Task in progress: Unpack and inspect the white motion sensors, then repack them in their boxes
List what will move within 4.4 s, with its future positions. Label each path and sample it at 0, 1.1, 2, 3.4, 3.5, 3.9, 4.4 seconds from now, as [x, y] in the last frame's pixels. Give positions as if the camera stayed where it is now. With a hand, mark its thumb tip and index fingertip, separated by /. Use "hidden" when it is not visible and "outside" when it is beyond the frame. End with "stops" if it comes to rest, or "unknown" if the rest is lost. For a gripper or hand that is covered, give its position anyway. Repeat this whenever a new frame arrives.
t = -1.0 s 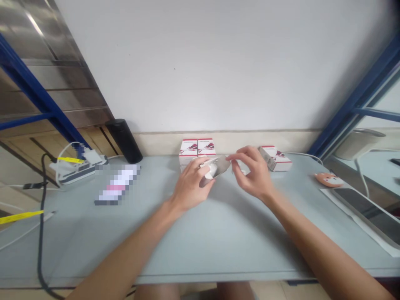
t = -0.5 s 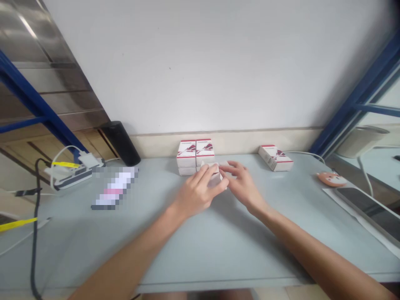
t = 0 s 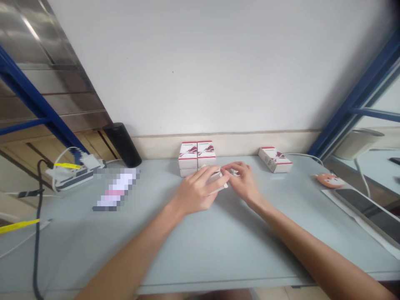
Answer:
white and red sensor box: [216, 178] [228, 181] hidden [239, 156] stops
white motion sensor: hidden hidden [266, 152] [223, 174] [223, 174] [219, 175] [222, 177]
left hand: [215, 186]/[229, 177] [216, 185]/[225, 180] [245, 154]/[245, 151] [218, 172]/[221, 171] [218, 172]/[221, 171] [217, 174]/[219, 169] [217, 172]/[227, 172]

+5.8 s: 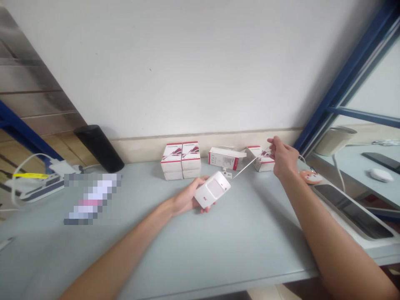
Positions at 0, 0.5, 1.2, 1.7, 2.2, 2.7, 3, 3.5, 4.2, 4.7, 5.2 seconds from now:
white motion sensor: [212, 190] [210, 192] [209, 190] [208, 190] [207, 189] [208, 187] [208, 188] [202, 183] stops
left hand: [208, 180]/[216, 187] [204, 184]/[216, 191] [202, 183]/[214, 187] [201, 182]/[213, 187] [202, 182]/[213, 187] [202, 181]/[212, 186] [202, 181]/[214, 185] [198, 177]/[208, 180] stops
right hand: [273, 136]/[268, 141] [277, 132]/[272, 142] [274, 133]/[273, 143] [272, 134]/[271, 143] [265, 139]/[266, 143] [267, 142]/[265, 144] [266, 144]/[263, 147] [231, 166]/[227, 159] [223, 178]/[214, 172] [233, 145]/[230, 146] [235, 138]/[235, 139]

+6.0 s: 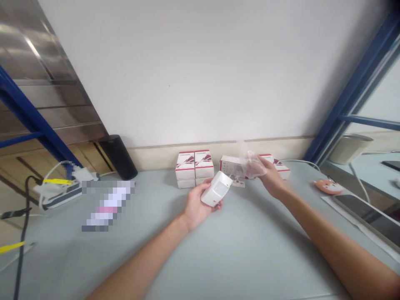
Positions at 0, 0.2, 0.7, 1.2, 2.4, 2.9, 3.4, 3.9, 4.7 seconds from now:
clear plastic bag: [249, 163] [251, 168] [253, 161] [261, 168] [266, 166] [259, 170] [255, 172] [250, 175] [227, 170]
left hand: [212, 185]/[217, 182] [210, 184]/[216, 181] [212, 185]/[218, 181] [210, 183]/[217, 181] [212, 187]/[222, 185] [213, 188]/[224, 186] [213, 188]/[225, 187] [214, 188]/[224, 183] [218, 186]/[217, 181]
right hand: [247, 163]/[245, 163] [250, 168]/[244, 163] [249, 171]/[243, 158] [260, 168]/[249, 163] [265, 158]/[257, 162] [260, 166]/[255, 168] [258, 169]/[254, 169] [253, 171]/[256, 176] [229, 186]/[223, 178]

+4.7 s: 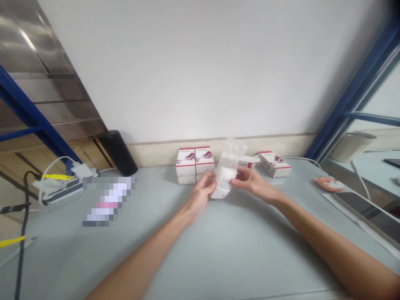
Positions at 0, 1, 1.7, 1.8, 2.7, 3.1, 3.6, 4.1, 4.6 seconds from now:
white motion sensor: [223, 182] [228, 184] [227, 184] [227, 184] [212, 174] [226, 171] [223, 179] [219, 184] [223, 175]
clear plastic bag: [227, 167] [228, 180] [228, 181] [227, 181] [208, 173] [222, 171] [222, 180] [219, 185] [223, 175]
left hand: [218, 182]/[218, 177] [228, 199]/[224, 185] [232, 198]/[228, 182] [232, 197]/[226, 184] [213, 172]/[210, 166] [221, 184]/[201, 157] [225, 189]/[219, 173] [209, 170]/[219, 171] [222, 179]/[224, 177]
right hand: [230, 183]/[223, 174] [231, 201]/[226, 193] [229, 203]/[224, 193] [229, 207]/[223, 193] [224, 177]/[224, 171] [238, 167]/[243, 168] [237, 167]/[242, 175] [234, 170]/[238, 179] [236, 164]/[241, 175]

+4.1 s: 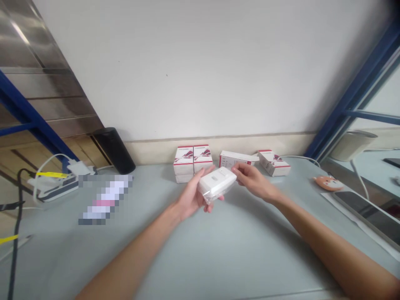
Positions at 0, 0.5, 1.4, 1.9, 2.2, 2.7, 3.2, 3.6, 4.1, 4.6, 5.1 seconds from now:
white and red sensor box: [236, 159] [236, 159] [236, 159] [247, 161] [251, 149] [227, 194] [227, 195] [229, 197] [231, 196] [229, 193] [223, 183]
white motion sensor: [217, 183] [221, 174] [216, 183] [287, 134] [301, 128] [227, 158] [225, 173] hidden hidden hidden hidden
clear plastic bag: [217, 184] [221, 174] [216, 183] [287, 134] [304, 127] [227, 154] [224, 169] hidden hidden hidden hidden
small white mounting bracket: hidden hidden hidden [243, 176] [243, 176] hidden hidden hidden hidden [241, 178] [228, 196]
left hand: [207, 169]/[217, 170] [220, 179]/[222, 176] [197, 159]/[215, 177] [245, 166]/[252, 155] [252, 151]/[253, 138] [229, 188]/[210, 157] [228, 194]/[209, 161] [227, 200]/[223, 183] [224, 193]/[231, 173] [224, 189]/[214, 180] [228, 196]/[222, 176]
right hand: [232, 169]/[237, 178] [235, 163]/[239, 174] [237, 189]/[217, 169] [282, 138]/[290, 134] [290, 138]/[304, 129] [237, 182]/[234, 169] [238, 178]/[234, 166] [237, 183]/[239, 191] [236, 173]/[235, 174] [241, 180]/[239, 179] [243, 193]/[236, 193]

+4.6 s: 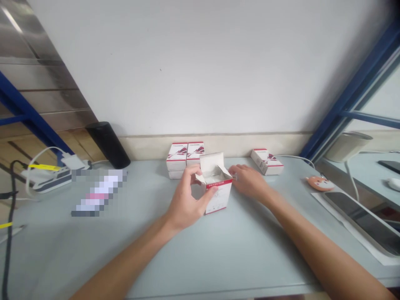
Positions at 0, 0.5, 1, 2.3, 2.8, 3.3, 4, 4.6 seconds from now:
white and red sensor box: [217, 191] [209, 181] [211, 183] [208, 179] [208, 180] [204, 182] [207, 188] [207, 188]
small white mounting bracket: [233, 176] [214, 194] [209, 181] [210, 176] [210, 178] [207, 174] hidden hidden
left hand: [212, 187]/[202, 177] [215, 194]/[209, 174] [214, 194]/[206, 177] [208, 187]/[203, 170] [211, 188]/[206, 173] [208, 183]/[192, 164] [206, 181]/[205, 173] [202, 180]/[203, 174]
right hand: [232, 178]/[231, 177] [228, 191]/[218, 191] [226, 181]/[212, 183] [231, 169]/[229, 163] [225, 175]/[217, 174] [218, 180]/[215, 173] [218, 177]/[219, 166] [218, 181]/[214, 176]

